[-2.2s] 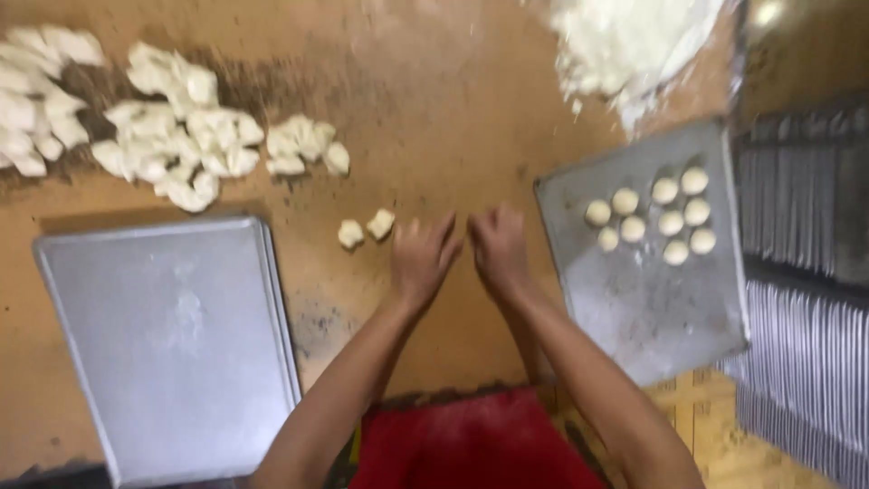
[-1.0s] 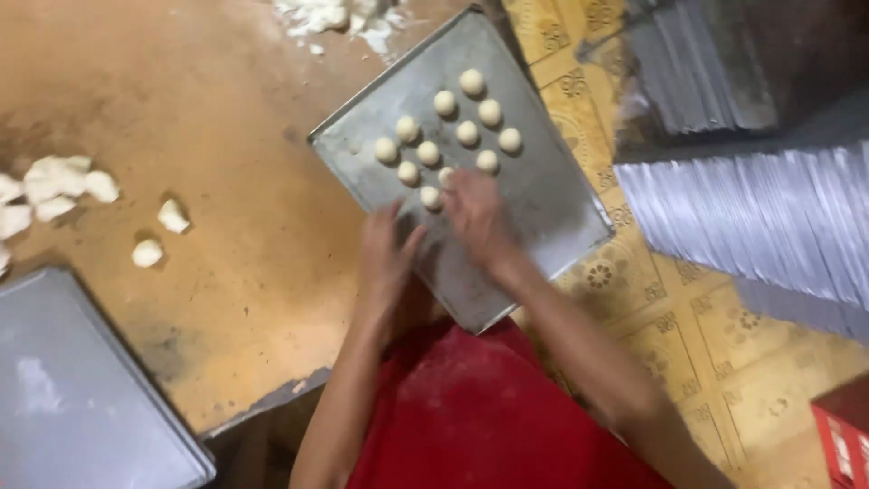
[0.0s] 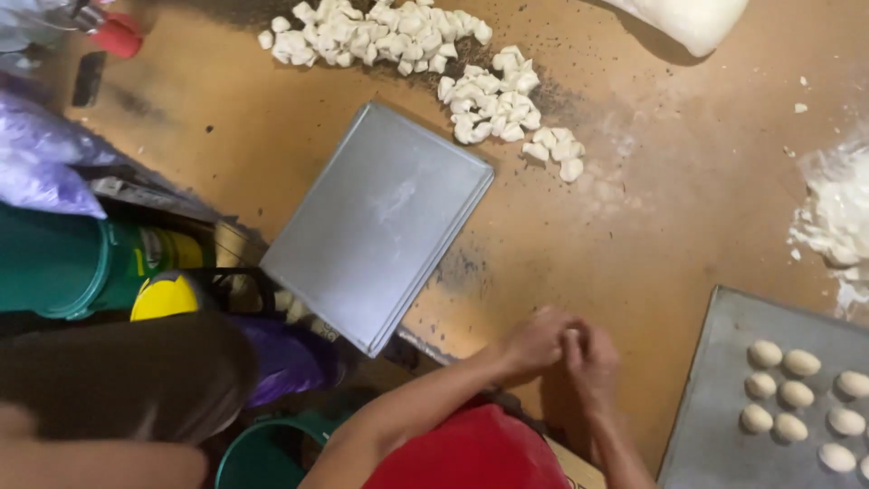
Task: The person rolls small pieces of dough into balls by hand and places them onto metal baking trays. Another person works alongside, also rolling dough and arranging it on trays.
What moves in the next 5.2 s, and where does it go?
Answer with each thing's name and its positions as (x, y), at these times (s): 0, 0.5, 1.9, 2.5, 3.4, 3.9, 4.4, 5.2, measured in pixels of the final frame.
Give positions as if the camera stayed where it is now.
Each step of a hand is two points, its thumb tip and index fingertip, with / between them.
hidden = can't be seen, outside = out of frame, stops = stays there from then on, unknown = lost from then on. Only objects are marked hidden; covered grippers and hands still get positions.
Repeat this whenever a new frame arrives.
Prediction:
small dough piece: (572, 170) (572, 170) (572, 170) (572, 170) (572, 170) (584, 178) (594, 287) hidden
left hand: (569, 332)/(574, 327) (534, 333)/(530, 304) (614, 261)/(621, 238) (613, 286)/(630, 277) (664, 390)/(672, 376) (606, 163)/(604, 159) (601, 273)/(608, 267) (537, 351)/(534, 321)
right hand: (577, 335)/(580, 326) (613, 421)/(615, 412) (655, 277)/(653, 285) (695, 338)/(697, 328) (696, 392)/(704, 375) (640, 293)/(654, 270) (638, 303)/(654, 285) (580, 420)/(580, 430)

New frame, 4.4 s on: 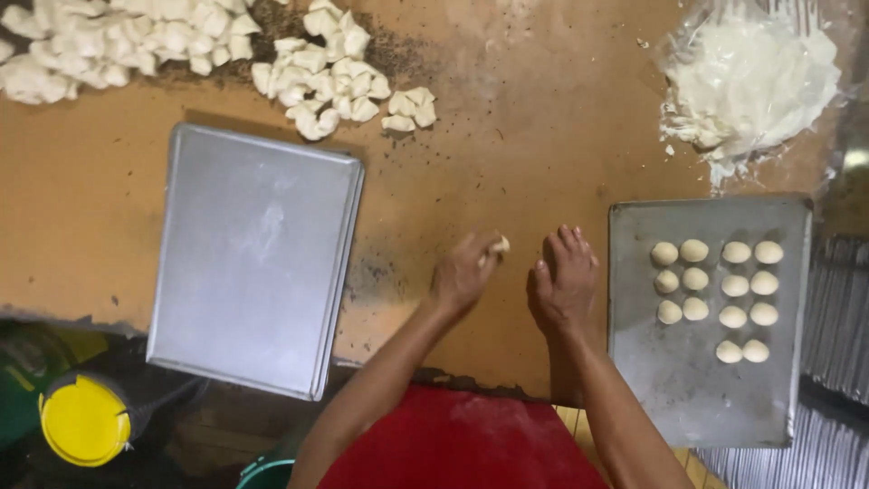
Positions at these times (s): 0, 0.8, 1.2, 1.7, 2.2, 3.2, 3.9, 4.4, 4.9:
small dough piece: (500, 246) hidden hidden hidden hidden hidden (758, 385) stops
small dough piece: (483, 259) hidden hidden hidden hidden hidden (735, 386) stops
small dough piece: hidden hidden hidden hidden hidden hidden (433, 107) (399, 108) (454, 337)
small dough piece: hidden hidden hidden hidden hidden hidden (447, 106) (414, 106) hidden
small dough piece: hidden hidden hidden hidden hidden hidden hidden (396, 130) (393, 152)
small dough piece: hidden hidden hidden hidden hidden hidden hidden (395, 145) (396, 169)
left hand: (496, 248)/(502, 236) (460, 352)/(449, 318) (466, 297)/(451, 271) (489, 259)/(483, 233) (505, 204)/(505, 183) (805, 420)/(801, 403) (492, 272)/(487, 255) (402, 127)/(391, 121) (468, 337)/(461, 319)
right hand: (539, 266)/(549, 240) (518, 401)/(521, 409) (538, 340)/(537, 343) (559, 294)/(561, 300) (575, 229)/(573, 234) (828, 414)/(824, 403) (547, 261)/(559, 238) (523, 248)/(530, 222) (460, 314)/(455, 299)

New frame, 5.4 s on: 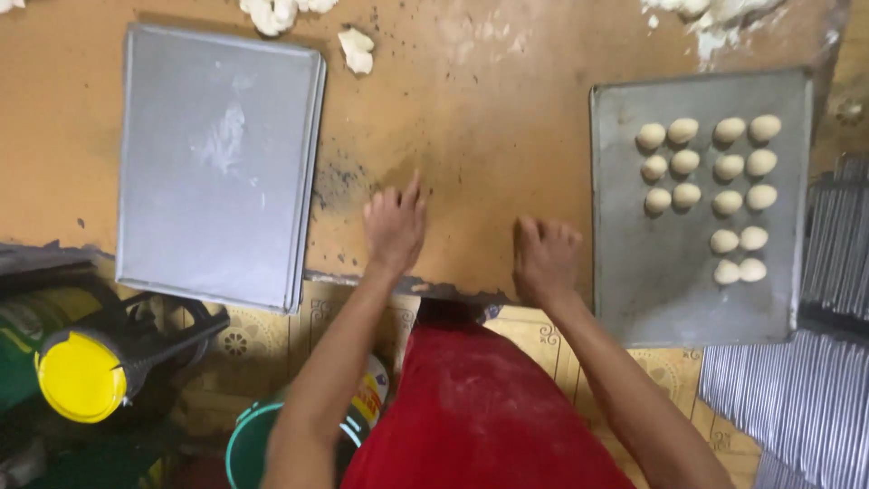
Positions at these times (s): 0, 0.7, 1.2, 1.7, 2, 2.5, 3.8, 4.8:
left hand: (419, 204)/(414, 179) (440, 179)/(433, 158) (458, 94)/(450, 68) (481, 41)/(475, 13) (463, 54)/(465, 33) (474, 114)/(482, 98) (417, 109)/(394, 80) (387, 270)/(391, 239)
right hand: (523, 241)/(521, 225) (530, 209)/(531, 213) (530, 107)/(529, 113) (528, 35)/(525, 33) (531, 53)/(528, 57) (563, 132)/(562, 118) (500, 136)/(510, 107) (517, 249)/(521, 242)

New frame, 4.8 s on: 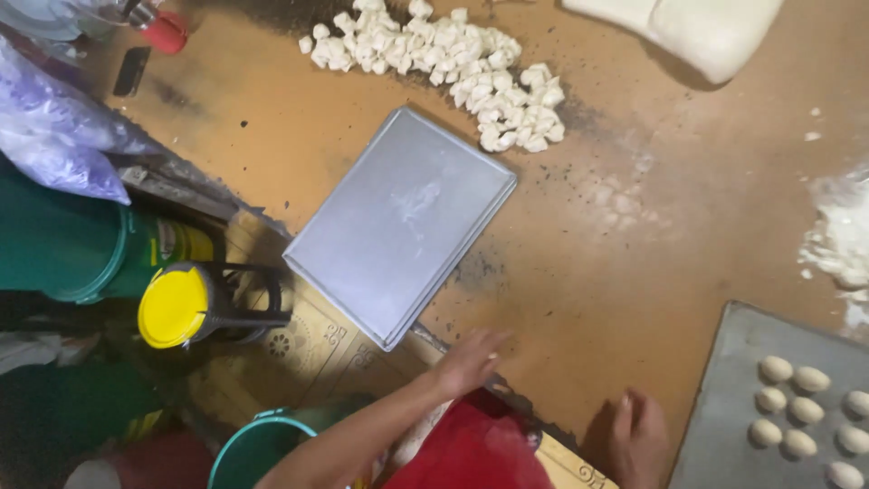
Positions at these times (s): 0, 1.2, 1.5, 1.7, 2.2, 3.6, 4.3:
left hand: (502, 353)/(516, 330) (595, 267)/(592, 244) (614, 245)/(611, 226) (624, 247)/(624, 226) (635, 236)/(632, 228) (641, 388)/(643, 377) (540, 120)/(542, 94)
right hand: (623, 396)/(625, 392) (662, 318)/(663, 312) (688, 293)/(685, 290) (676, 279)/(673, 283) (691, 263)/(685, 265) (667, 363)/(670, 355) (635, 260)/(653, 243)

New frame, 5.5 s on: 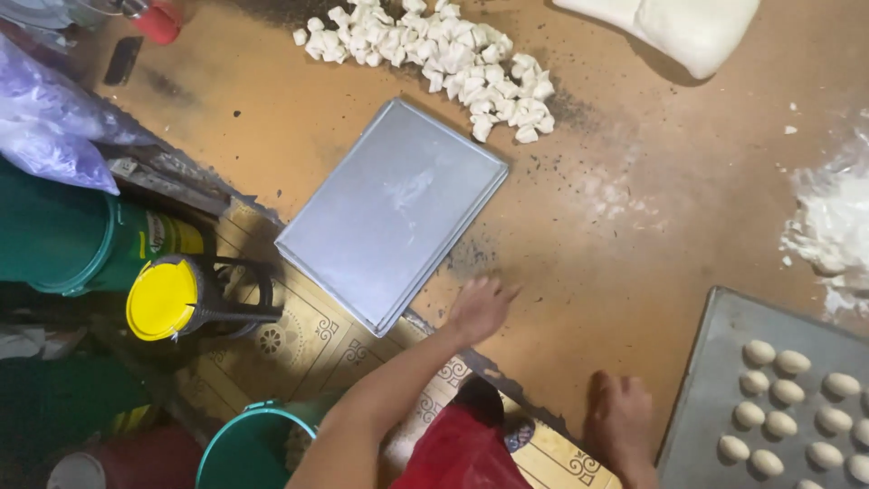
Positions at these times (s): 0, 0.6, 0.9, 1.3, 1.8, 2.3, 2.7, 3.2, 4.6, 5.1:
small dough piece: hidden hidden hidden hidden hidden hidden (620, 319) (726, 454) hidden (729, 462)
small dough piece: hidden hidden hidden hidden hidden hidden (683, 393) (756, 467) hidden (761, 475)
small dough piece: hidden hidden hidden hidden hidden hidden hidden hidden (567, 212) (480, 338)
small dough piece: hidden hidden hidden hidden hidden hidden hidden hidden (573, 195) (610, 388)
left hand: (512, 301)/(527, 276) (564, 230)/(560, 220) (581, 207)/(576, 197) (605, 205)/(606, 189) (638, 191)/(642, 171) (637, 210)/(638, 197) (659, 331)/(656, 310) (744, 476)/(754, 444) (564, 203)/(560, 206) (489, 335)/(490, 328)
right hand: (599, 379)/(590, 384) (622, 292)/(622, 288) (637, 280)/(637, 274) (661, 244)/(659, 243) (671, 219)/(669, 220) (659, 246)/(659, 242) (747, 405)/(748, 385) outside/(812, 481) (623, 248)/(647, 236) (602, 387)/(603, 381)

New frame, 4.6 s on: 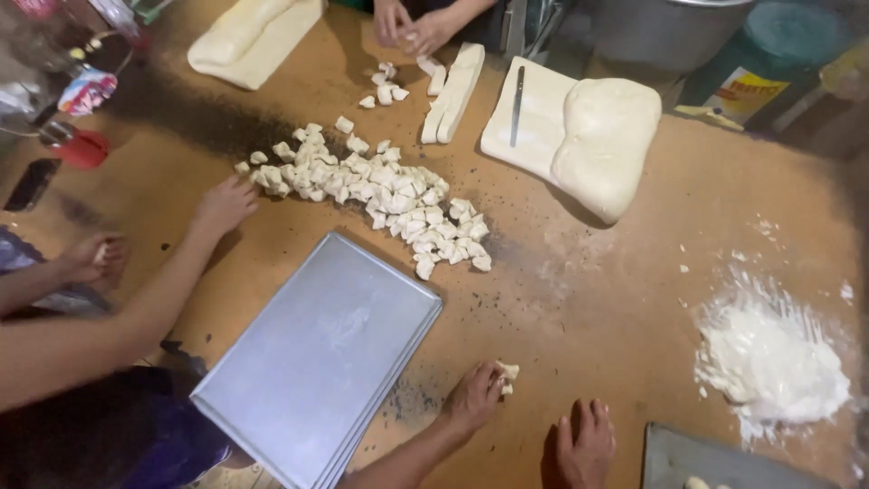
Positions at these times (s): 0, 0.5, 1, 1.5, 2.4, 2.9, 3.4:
small dough piece: (505, 388) outside hidden hidden hidden hidden outside
small dough piece: (509, 371) outside hidden hidden hidden hidden outside
left hand: (501, 380)/(498, 380) outside outside/(473, 476) (486, 436)/(486, 419) (553, 368)/(551, 350) (578, 361)/(577, 348) outside
right hand: (559, 417)/(579, 399) outside outside outside (596, 411)/(594, 409) (607, 388)/(611, 394) outside

